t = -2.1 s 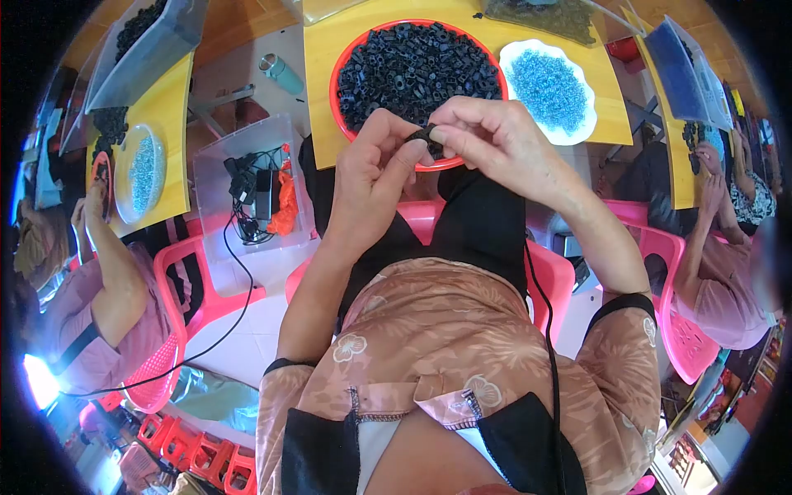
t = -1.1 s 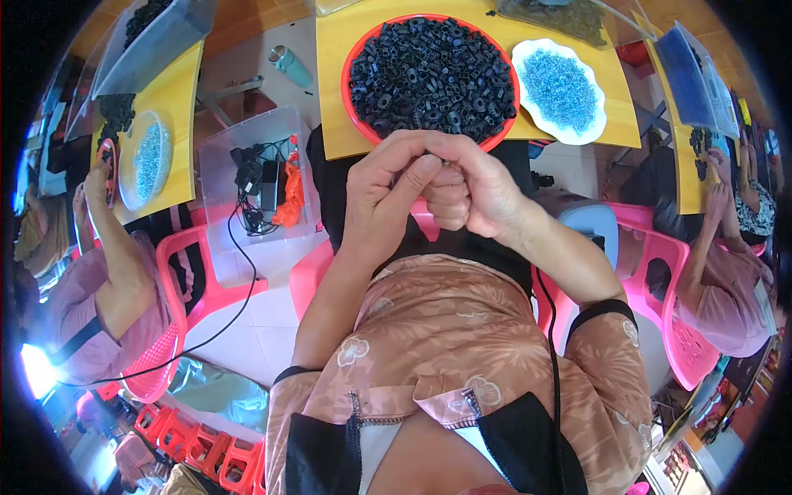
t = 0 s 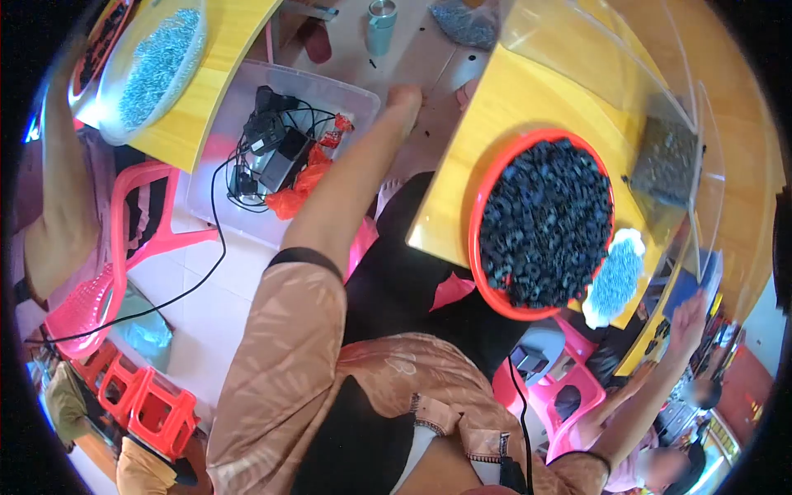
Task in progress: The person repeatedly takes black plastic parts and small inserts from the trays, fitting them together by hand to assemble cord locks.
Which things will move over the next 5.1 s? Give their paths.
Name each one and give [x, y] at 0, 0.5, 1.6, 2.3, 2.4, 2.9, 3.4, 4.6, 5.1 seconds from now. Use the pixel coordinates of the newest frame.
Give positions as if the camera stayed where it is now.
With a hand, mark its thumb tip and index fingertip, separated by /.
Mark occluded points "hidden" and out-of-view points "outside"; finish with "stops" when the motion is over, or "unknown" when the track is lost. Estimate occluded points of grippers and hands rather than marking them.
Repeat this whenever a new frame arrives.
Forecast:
small metal spring: hidden hidden hidden hidden hidden hidden hidden [601, 317] [582, 332]
left hand: [419, 87]/[420, 89] [427, 157]/[427, 149] [425, 143]/[420, 137] [388, 113]/[391, 107] [449, 176]/[448, 168] [542, 288]/[549, 288] [539, 281]/[539, 279] [554, 296]/[571, 292] [585, 331]/[596, 313]
right hand: [708, 298]/[699, 288] [658, 338]/[652, 337] [644, 351]/[639, 352] [622, 371]/[616, 371] [617, 368]/[612, 366] [603, 360]/[599, 358] [595, 353]/[590, 350] [604, 328]/[603, 319] [584, 340]/[582, 329]

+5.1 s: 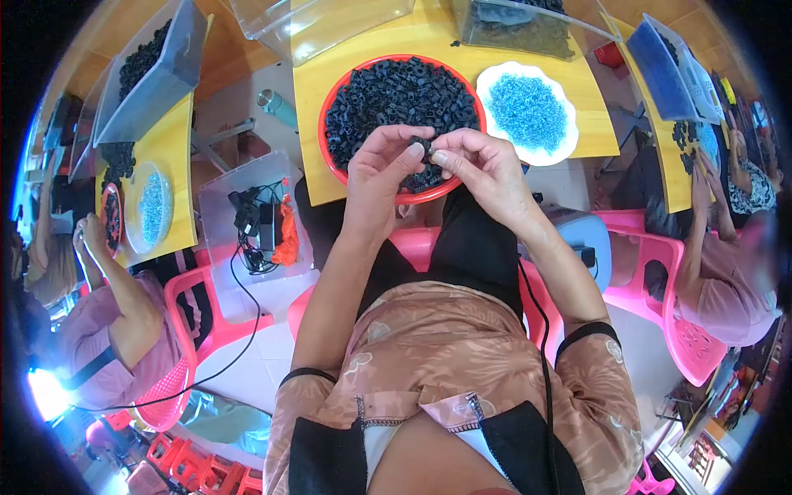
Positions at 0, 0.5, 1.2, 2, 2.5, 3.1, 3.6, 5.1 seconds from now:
black cord lock housing: [418, 146] [411, 148] [423, 185] [375, 161] [376, 162] [376, 167] [386, 173] [386, 187]
black cord lock plunger: hidden hidden hidden [407, 107] [385, 158] [385, 160] [393, 170] hidden
left hand: [418, 148]/[420, 130] [396, 146]/[397, 132] [411, 184]/[419, 173] [364, 165]/[368, 154] [369, 167]/[373, 155] [377, 171]/[377, 161] [383, 179]/[384, 172] [391, 193]/[382, 187]
right hand: [440, 156]/[434, 151] [435, 157]/[433, 153] [437, 182]/[441, 182] [412, 113]/[412, 107] [393, 163]/[388, 146] [394, 161]/[386, 150] [401, 174]/[411, 156] [392, 200]/[403, 189]

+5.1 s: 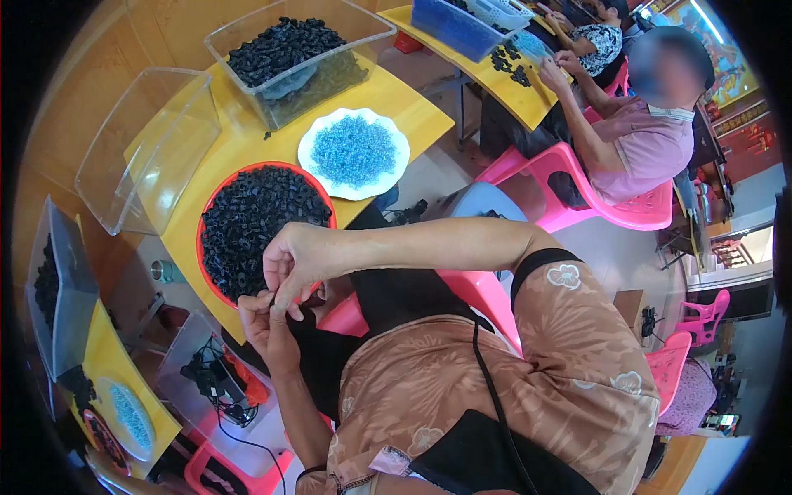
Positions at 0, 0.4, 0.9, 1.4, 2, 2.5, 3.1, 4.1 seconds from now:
left hand: [280, 302]/[271, 302] [279, 297]/[268, 287] [279, 296]/[265, 281] [260, 295]/[259, 289] [263, 292]/[261, 286] [262, 292]/[256, 277] [265, 288]/[261, 275] unknown
right hand: [281, 308]/[284, 294] [291, 299]/[293, 289] [276, 90]/[278, 94] [297, 166]/[297, 159] [251, 217]/[256, 215] [279, 259]/[275, 251] [333, 165]/[328, 134] [329, 140]/[343, 138]

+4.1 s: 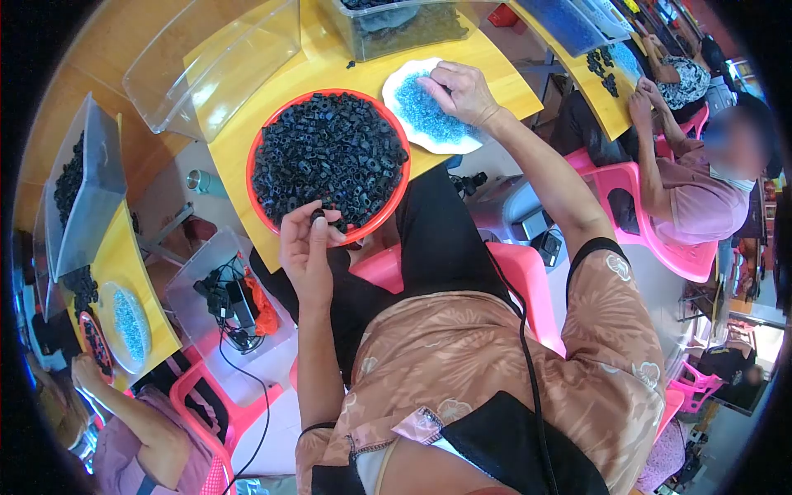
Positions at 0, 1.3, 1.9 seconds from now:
handful of bluish metal springs: [443, 94] [326, 151] [321, 181]
right hand: [423, 85]/[438, 87] [293, 111]/[315, 134] [312, 129]/[316, 131]

